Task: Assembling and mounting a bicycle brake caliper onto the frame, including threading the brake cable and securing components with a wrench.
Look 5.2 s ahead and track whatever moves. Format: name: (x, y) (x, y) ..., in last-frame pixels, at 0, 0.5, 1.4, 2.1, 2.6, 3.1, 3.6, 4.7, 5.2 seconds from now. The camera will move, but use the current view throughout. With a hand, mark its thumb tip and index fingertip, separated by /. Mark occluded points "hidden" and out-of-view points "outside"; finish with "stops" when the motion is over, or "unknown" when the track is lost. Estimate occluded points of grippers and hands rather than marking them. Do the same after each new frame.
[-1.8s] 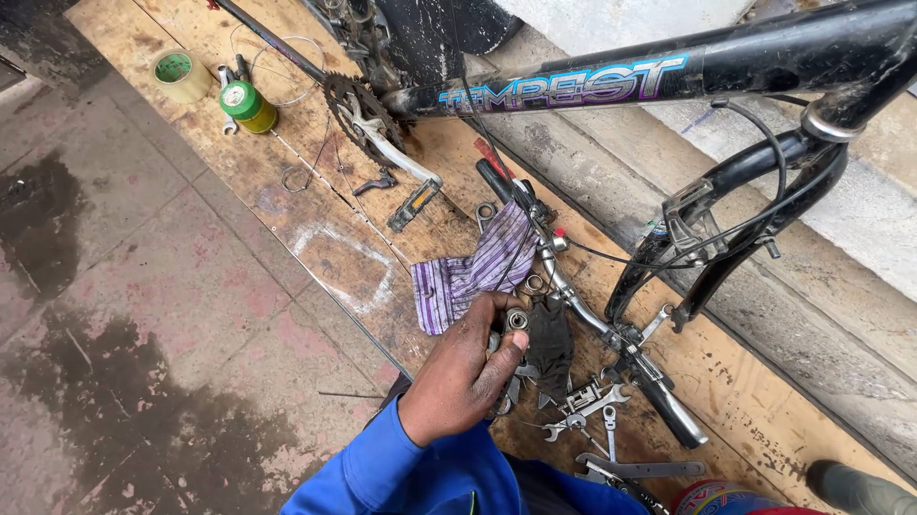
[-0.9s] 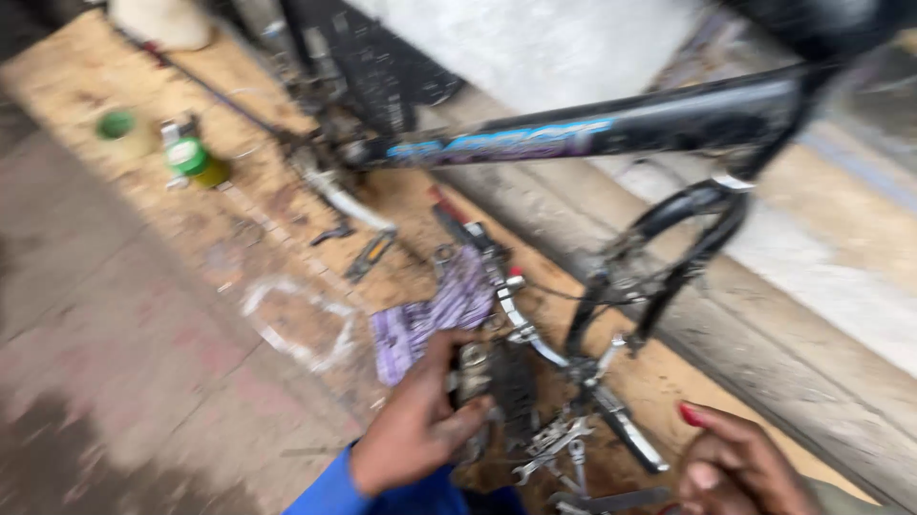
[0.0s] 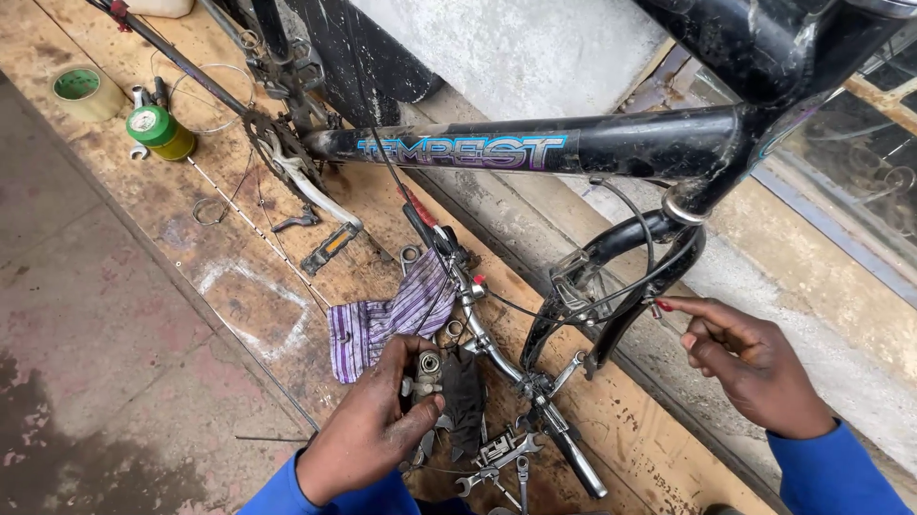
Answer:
grey metal brake arm with pad and cable guide: (427, 391) (426, 389) (427, 388) (429, 392) (427, 387) (421, 406) (374, 414) (379, 428) (376, 428)
left hand: (438, 397)/(436, 358) (437, 399)/(435, 356) (439, 398)/(436, 360) (438, 399)/(435, 360) (438, 389)/(437, 347) (426, 425)/(447, 325) (373, 436)/(414, 336) (387, 450)/(418, 340) (379, 444)/(426, 349)
right hand: (692, 338)/(664, 307) (697, 340)/(666, 311) (685, 340)/(661, 324) (693, 339)/(664, 311) (683, 353)/(665, 303) (503, 423)/(450, 365) (469, 422)/(399, 376) (433, 457)/(401, 387) (463, 410)/(433, 403)

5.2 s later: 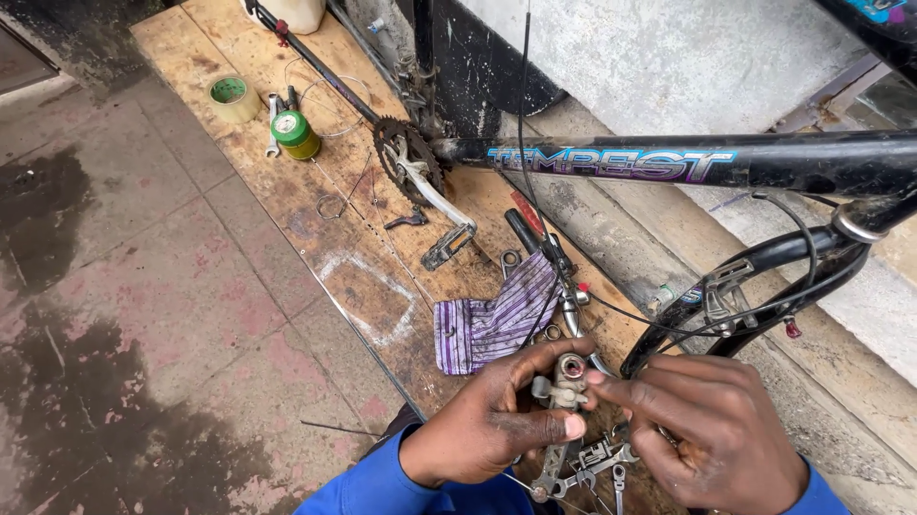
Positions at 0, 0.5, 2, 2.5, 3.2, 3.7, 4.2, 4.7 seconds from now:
grey metal brake arm with pad and cable guide: (562, 408) (559, 402) (575, 381) (697, 413) (844, 404) (825, 375) (826, 369) (828, 356)
left hand: (580, 419)/(597, 342) (579, 415)/(590, 330) (590, 363)/(580, 341) (652, 423)/(656, 406) (769, 414)/(783, 379) (808, 379)/(794, 356) (813, 368)/(791, 356) (811, 351)/(797, 342)
right hand: (638, 401)/(607, 391) (611, 422)/(580, 365) (595, 400)/(599, 346) (686, 413)/(704, 391) (871, 403)/(851, 394) (855, 369)/(839, 378) (854, 364)/(825, 359) (858, 358)/(840, 356)

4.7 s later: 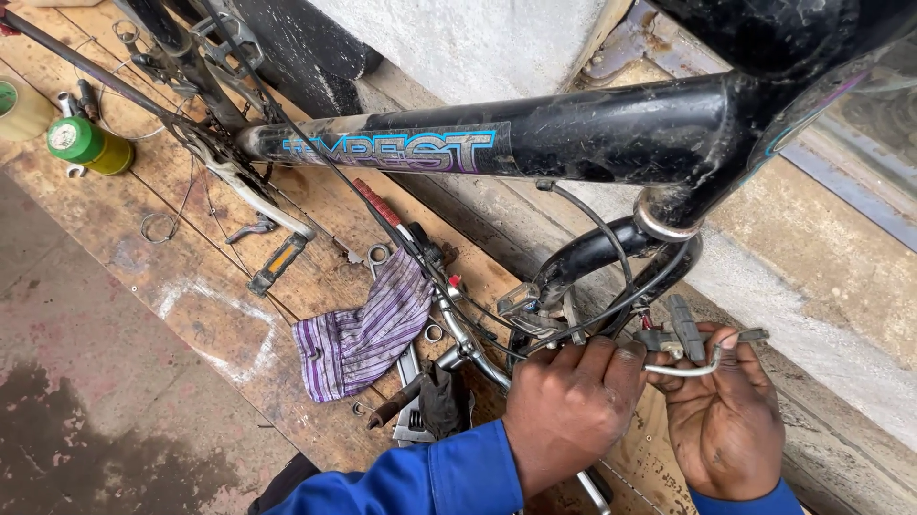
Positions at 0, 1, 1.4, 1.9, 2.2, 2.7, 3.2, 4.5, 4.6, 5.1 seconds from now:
grey metal brake arm with pad and cable guide: (695, 339) (703, 335) (699, 332) (695, 319) (693, 315) stops
left hand: (648, 361)/(637, 348) (646, 363)/(633, 329) (645, 366)/(638, 325) (648, 359)/(636, 314) (648, 356)/(627, 316) (649, 350)/(628, 313) (637, 359)/(632, 311) (637, 363)/(625, 306) (635, 362)/(623, 307) (633, 360)/(633, 316)
right hand: (725, 339)/(707, 337) (729, 330)/(726, 324) (683, 358)/(719, 316) (677, 356)/(703, 308) (678, 349)/(704, 304) stops

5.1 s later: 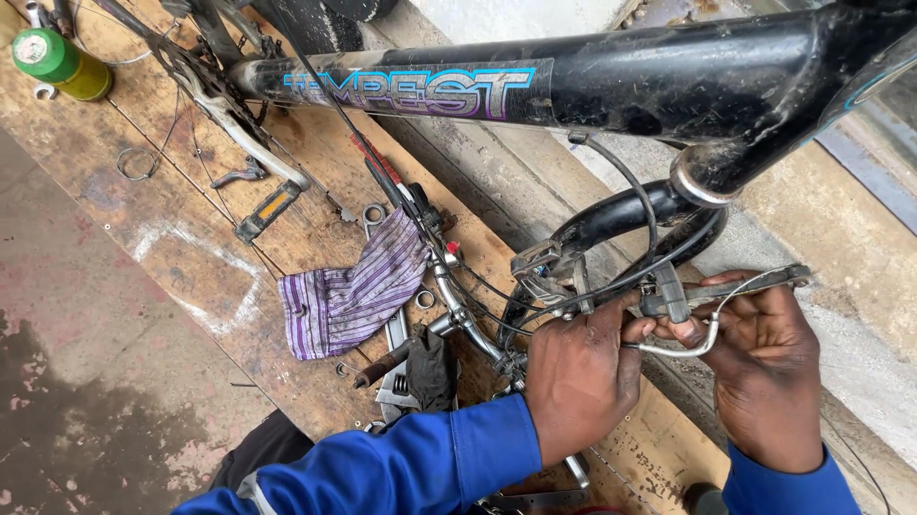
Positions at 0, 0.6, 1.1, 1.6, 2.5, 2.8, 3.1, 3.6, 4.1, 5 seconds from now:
left hand: (632, 339)/(635, 295) (641, 319)/(642, 299) (633, 338)/(633, 300) (629, 348)/(635, 300) (628, 350)/(622, 313) (627, 350)/(637, 298) (626, 352)/(638, 318) (616, 350)/(627, 313) (626, 345)/(620, 305) (608, 358)/(624, 296)
right hand: (676, 327)/(711, 287) (668, 325)/(698, 293) (669, 324)/(693, 287) (672, 319)/(696, 289) (658, 317)/(687, 289) (678, 328)/(693, 290) (678, 322)/(698, 285) (664, 328)/(689, 298) (662, 324)/(686, 291) (664, 337)/(683, 278)

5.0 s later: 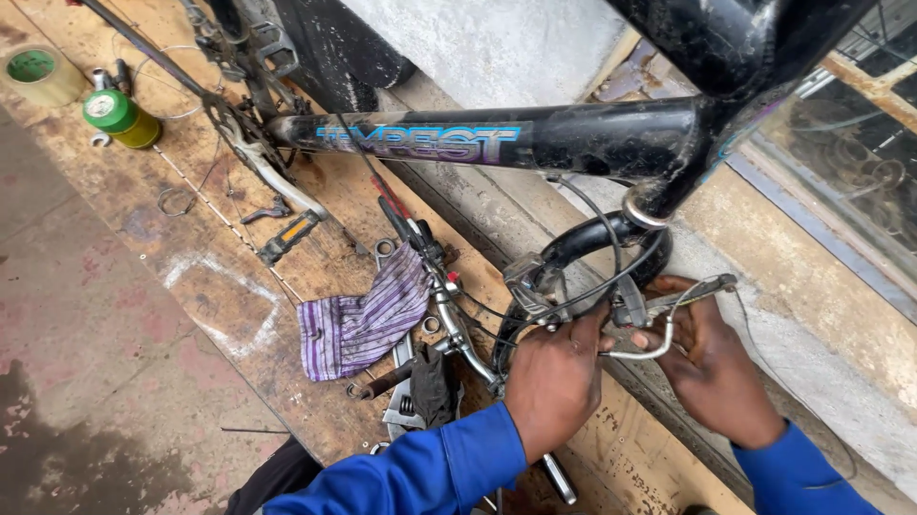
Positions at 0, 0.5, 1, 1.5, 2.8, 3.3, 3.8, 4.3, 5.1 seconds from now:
purple striped cloth: (364, 319) (364, 319) (364, 319) (352, 322) (240, 418) (334, 346) stops
left hand: (591, 359)/(601, 304) (402, 354)/(414, 334) (275, 365)/(270, 354) (315, 344)/(306, 329) (132, 383)/(148, 402) (229, 349)/(244, 352) (256, 378)/(276, 372) (268, 401)/(274, 405) (349, 418)/(351, 390)
right hand: (638, 342)/(651, 292) (574, 505)/(548, 426) (345, 367)/(345, 323) (367, 337)/(349, 304) (243, 497)/(226, 495) (449, 483)/(445, 467) (481, 514)/(479, 502) (461, 490)/(472, 481) (490, 447)/(479, 470)

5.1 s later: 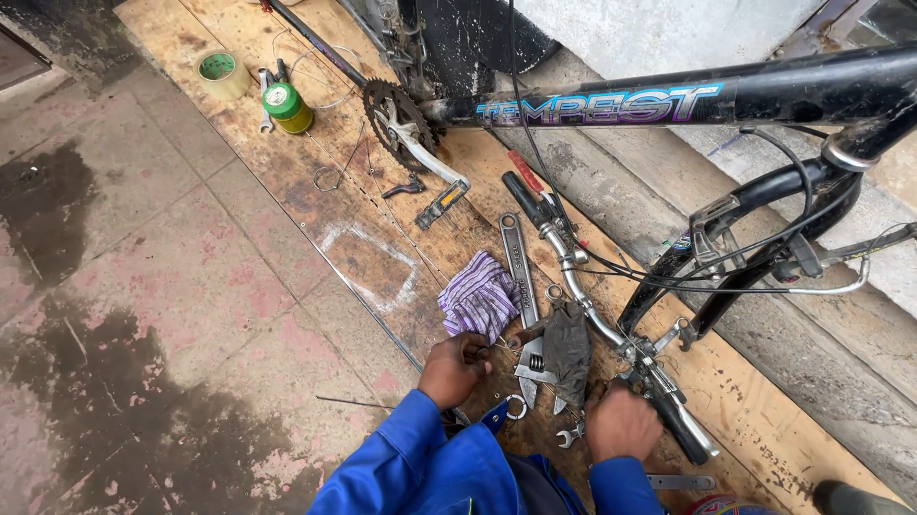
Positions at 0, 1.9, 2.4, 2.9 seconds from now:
left hand: (487, 366)/(486, 343) (547, 426)/(548, 403) (545, 424)/(543, 404) (558, 420)/(551, 400)

